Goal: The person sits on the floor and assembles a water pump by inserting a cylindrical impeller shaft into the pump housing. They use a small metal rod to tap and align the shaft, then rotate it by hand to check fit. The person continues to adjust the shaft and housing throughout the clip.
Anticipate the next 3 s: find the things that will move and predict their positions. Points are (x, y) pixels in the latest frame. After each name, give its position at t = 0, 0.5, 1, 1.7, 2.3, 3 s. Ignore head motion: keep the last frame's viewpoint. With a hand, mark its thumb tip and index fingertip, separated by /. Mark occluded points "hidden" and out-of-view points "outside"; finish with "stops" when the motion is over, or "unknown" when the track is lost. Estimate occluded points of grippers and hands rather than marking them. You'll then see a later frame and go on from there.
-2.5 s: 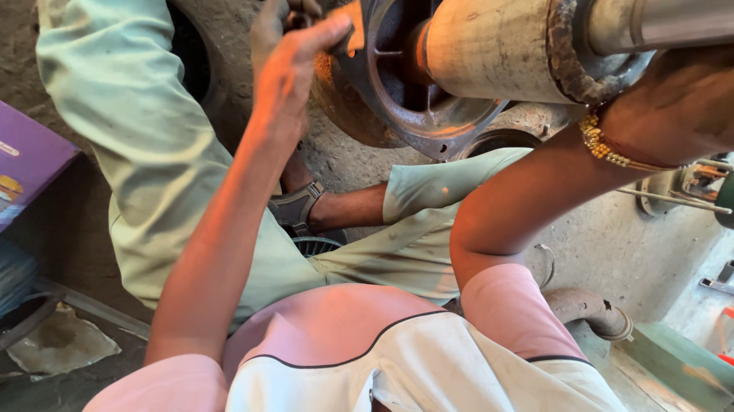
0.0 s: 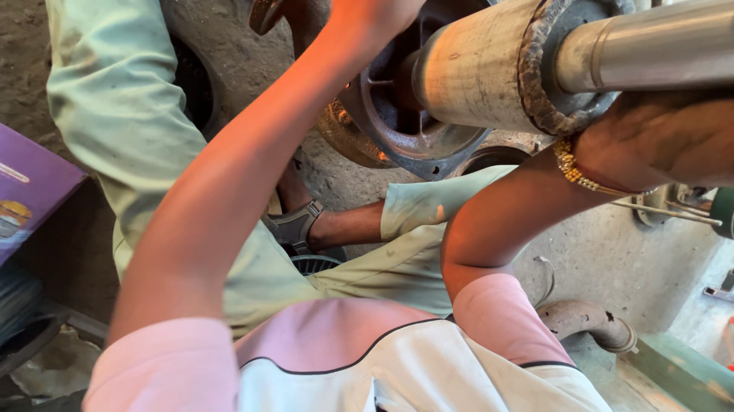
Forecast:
steel shaft with cylindrical rotor: (530, 64) (539, 60) (544, 55) (537, 45) (529, 34) (521, 36)
small piece of sandpaper: hidden hidden hidden (351, 66) (327, 98) (322, 106)
right hand: (714, 88)/outside (719, 75)/outside outside (730, 47)/outside (723, 35)/outside (709, 29)/(709, 5)

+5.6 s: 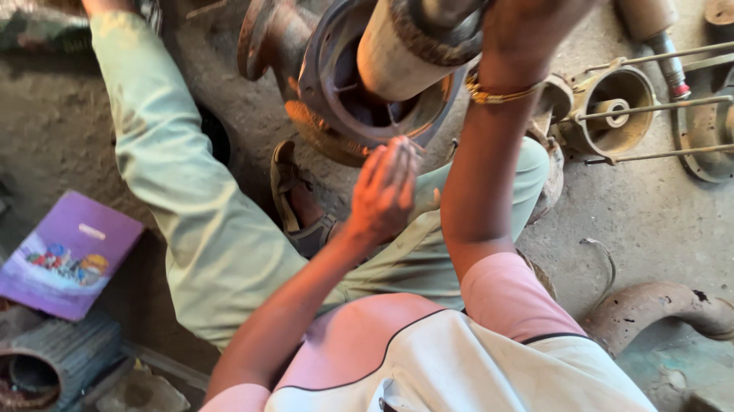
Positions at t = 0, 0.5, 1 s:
left hand: (401, 173)/(402, 149) (401, 172)/(402, 145) (401, 175)/(410, 162)

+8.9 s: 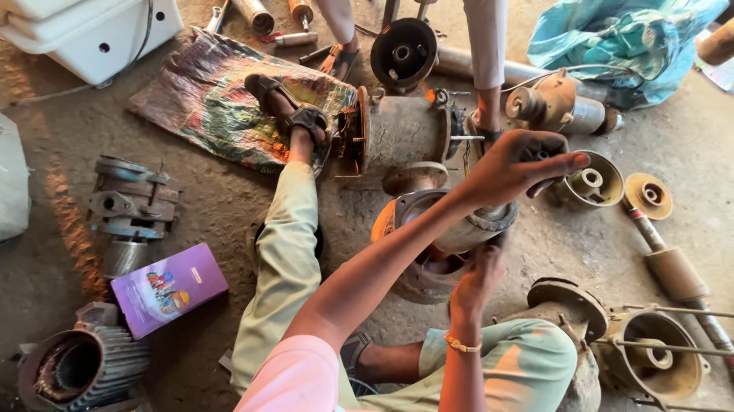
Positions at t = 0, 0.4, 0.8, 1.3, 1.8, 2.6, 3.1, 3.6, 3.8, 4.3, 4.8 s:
steel shaft with cylindrical rotor: (482, 220) (475, 225) (476, 226) (475, 227) (471, 229) (476, 230) (474, 233) (476, 231) (474, 230) (464, 223) (475, 228)
left hand: (580, 160)/(566, 163) (570, 169)/(543, 186) (569, 169)/(540, 187) (567, 172)/(541, 181) (563, 166)/(537, 177) (562, 171)/(538, 182) (562, 175)/(540, 184) (565, 171)/(546, 181) (566, 172)/(547, 182) (558, 169)/(514, 181) (551, 175)/(532, 182)
right hand: (490, 248)/(493, 222) (490, 254)/(493, 229) (498, 246)/(484, 220) (519, 252)/(494, 215) (503, 247)/(480, 234) (488, 250)/(489, 225) (480, 254)/(479, 232) (492, 253)/(489, 233) (493, 254)/(482, 238) (497, 252)/(484, 232) (491, 248)/(485, 226)

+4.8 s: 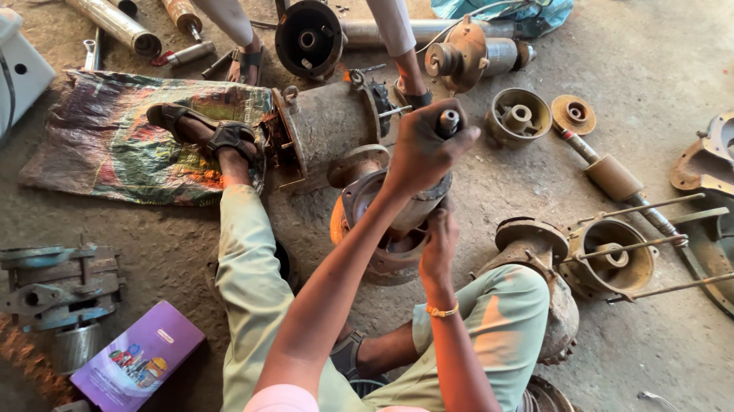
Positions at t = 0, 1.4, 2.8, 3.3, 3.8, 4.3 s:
steel shaft with cylindrical rotor: (421, 195) (403, 183) stops
left hand: (472, 124)/(458, 135) (457, 135)/(438, 135) stops
right hand: (443, 208)/(432, 188) (390, 216)/(422, 185) stops

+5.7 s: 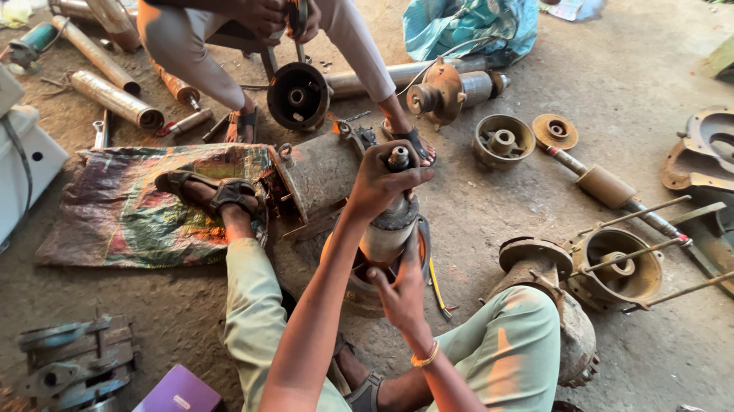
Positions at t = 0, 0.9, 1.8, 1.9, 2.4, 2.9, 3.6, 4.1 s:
right hand: (367, 268)/(412, 223) (373, 262)/(414, 221) (392, 254)/(412, 212) (390, 255)/(411, 216) (399, 250)/(414, 214) (395, 245)/(407, 213) (396, 244)/(410, 207) (396, 241)/(410, 204)

